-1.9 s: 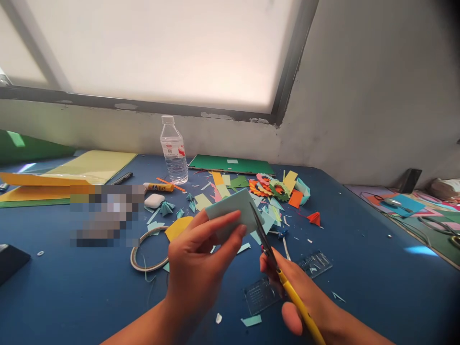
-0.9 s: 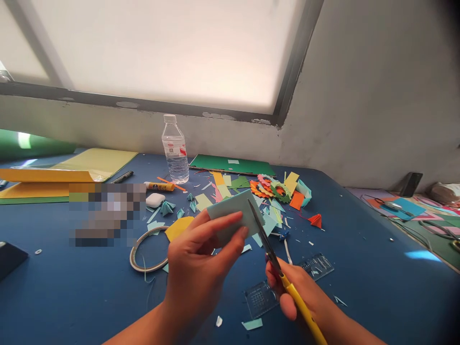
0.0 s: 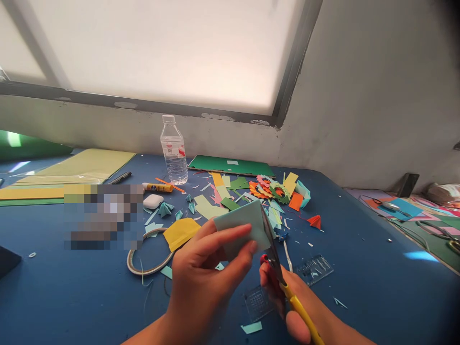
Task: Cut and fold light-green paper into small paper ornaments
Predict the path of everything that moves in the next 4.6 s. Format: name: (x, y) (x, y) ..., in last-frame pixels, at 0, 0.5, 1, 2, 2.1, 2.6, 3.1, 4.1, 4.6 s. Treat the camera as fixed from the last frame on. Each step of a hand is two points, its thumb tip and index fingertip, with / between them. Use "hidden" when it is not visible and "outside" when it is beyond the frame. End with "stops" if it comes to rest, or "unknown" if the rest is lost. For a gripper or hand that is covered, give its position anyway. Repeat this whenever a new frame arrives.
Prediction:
red and yellow scissors: (279, 272) (281, 272) (281, 271) (281, 271) (280, 270) (280, 271) (280, 268) (289, 256) (277, 270)
light-green paper piece: (242, 227) (244, 230) (242, 229) (244, 232) (244, 232) (243, 231) (243, 232) (254, 237) (230, 215)
left hand: (253, 246)/(254, 228) (254, 252)/(256, 234) (251, 248)/(255, 232) (255, 253)/(257, 234) (255, 252)/(257, 232) (255, 251)/(256, 232) (254, 253)/(257, 234) (263, 253)/(266, 247) (245, 230)/(238, 217)
right hand: (261, 285)/(260, 289) (263, 279)/(266, 293) (265, 278)/(272, 295) (259, 278)/(266, 296) (260, 278)/(268, 296) (259, 287)/(271, 295) (264, 280)/(268, 294) (312, 287)/(276, 274) outside/(260, 273)

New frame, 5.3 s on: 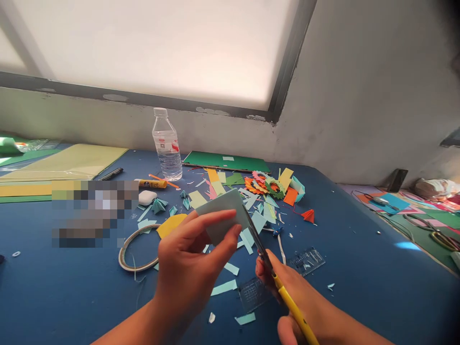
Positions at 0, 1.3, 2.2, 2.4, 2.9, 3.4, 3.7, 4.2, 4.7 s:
left hand: (238, 228)/(235, 214) (241, 232)/(241, 216) (239, 230)/(238, 215) (239, 231)/(238, 215) (240, 230)/(238, 216) (238, 229)/(238, 215) (238, 228)/(236, 215) (239, 229)/(235, 216) (229, 216)/(229, 210)
right hand: outside/(255, 274) (256, 310)/(254, 281) (257, 316)/(255, 280) (257, 331)/(255, 279) (254, 291)/(259, 288) (256, 285)/(261, 289) (256, 271)/(260, 287) (255, 276)/(265, 291) (274, 275)/(261, 287)

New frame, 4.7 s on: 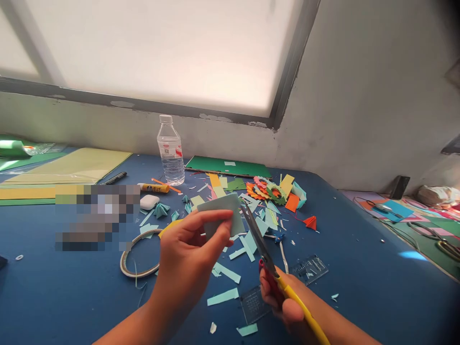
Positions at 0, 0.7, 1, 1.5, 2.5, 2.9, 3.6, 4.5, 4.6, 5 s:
red and yellow scissors: (272, 271) (320, 251) (326, 251) (292, 263) (273, 269) stops
light-green paper piece: (221, 215) (259, 271) (260, 254) (240, 219) (221, 200) (235, 214) stops
left hand: (233, 223)/(233, 216) (256, 283)/(264, 285) (264, 270)/(268, 275) (245, 241)/(248, 231) (227, 218)/(230, 213) (238, 233)/(249, 230) (241, 238)/(255, 235) stops
right hand: (278, 284)/(265, 296) (278, 271)/(289, 271) (279, 260)/(294, 265) (315, 299)/(277, 284) (295, 296)/(271, 295) (270, 301)/(263, 290) (270, 293)/(268, 293) (277, 292)/(269, 293) stops

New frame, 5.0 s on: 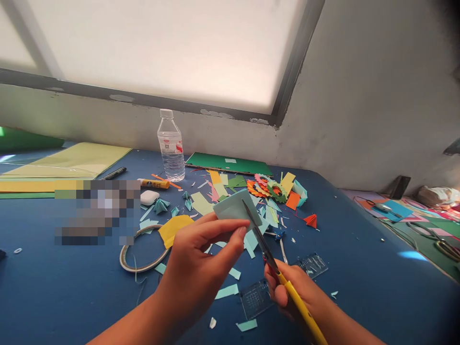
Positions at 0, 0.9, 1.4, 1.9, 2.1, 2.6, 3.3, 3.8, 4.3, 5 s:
red and yellow scissors: (274, 266) (272, 264) (275, 265) (293, 252) (315, 248) (330, 246) (273, 265) (276, 268) (276, 266) (274, 264)
light-green paper piece: (234, 211) (231, 211) (238, 216) (254, 238) (269, 285) (268, 260) (239, 213) (242, 218) stops
left hand: (240, 232)/(253, 230) (239, 232)/(251, 229) (243, 234)/(257, 235) (251, 256)/(265, 271) (257, 302)/(279, 321) (261, 259)/(273, 271) (235, 231)/(244, 221) (239, 236)/(252, 225) (240, 236)/(254, 226) (240, 235)/(247, 224)
right hand: (279, 286)/(272, 290) (269, 282)/(271, 292) (270, 278)/(267, 287) (283, 273)/(277, 275) (276, 273)/(288, 276) (286, 260)/(295, 269) (263, 319)/(257, 271) (273, 329)/(255, 267) (287, 332)/(255, 265) (268, 284)/(268, 287)

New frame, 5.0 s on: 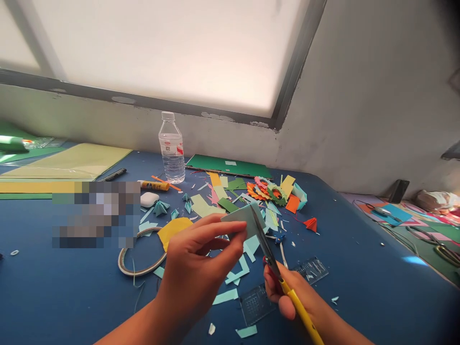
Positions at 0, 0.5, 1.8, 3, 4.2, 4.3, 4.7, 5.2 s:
red and yellow scissors: (275, 268) (274, 269) (273, 243) (275, 230) stops
light-green paper piece: (241, 221) (239, 222) (239, 228) (230, 219) (252, 261) (252, 262) (251, 259) (250, 256)
clear plastic ruler: (284, 289) (284, 289) (284, 289) (293, 261) (289, 256) stops
left hand: (240, 239)/(249, 228) (240, 239)/(247, 228) (251, 233)/(240, 218) (231, 225)/(230, 219) (248, 267)/(236, 283) (247, 268)/(243, 277) (246, 268)/(239, 254) (248, 256)/(245, 265)
right hand: (269, 290)/(268, 292) (264, 285)/(266, 294) (271, 249)/(268, 234) (233, 255)/(218, 246) (254, 259)/(254, 264) (255, 261)/(256, 264) (256, 259)/(260, 275) (264, 266)/(254, 260)

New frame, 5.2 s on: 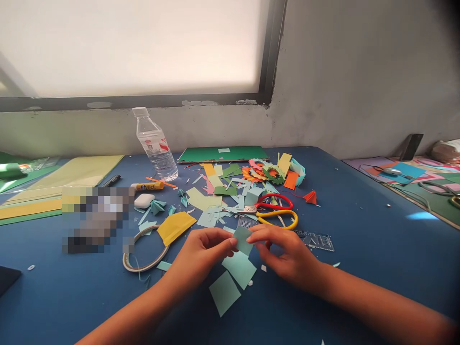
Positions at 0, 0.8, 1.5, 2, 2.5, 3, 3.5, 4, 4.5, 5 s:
light-green paper piece: (243, 240) (246, 250) (248, 256) (248, 261) (247, 251) (246, 250) (247, 257) (248, 263) (250, 255) (252, 259)
left hand: (240, 240)/(239, 249) (253, 263)/(258, 250) (251, 269)/(259, 257) (259, 274)/(257, 260) (252, 261)/(249, 247) (251, 261)/(246, 245) (236, 261)/(248, 258) (242, 267)/(247, 275) (235, 249)/(238, 245) (243, 267)/(245, 279)
right hand: (257, 247)/(246, 244) (248, 253)/(247, 252) (248, 253)/(248, 256) (247, 258)/(248, 262) (245, 263)/(244, 242) (252, 242)/(247, 231) (248, 251)/(253, 262) (254, 270)/(251, 277) (261, 257)/(259, 266) (265, 254)/(260, 259)

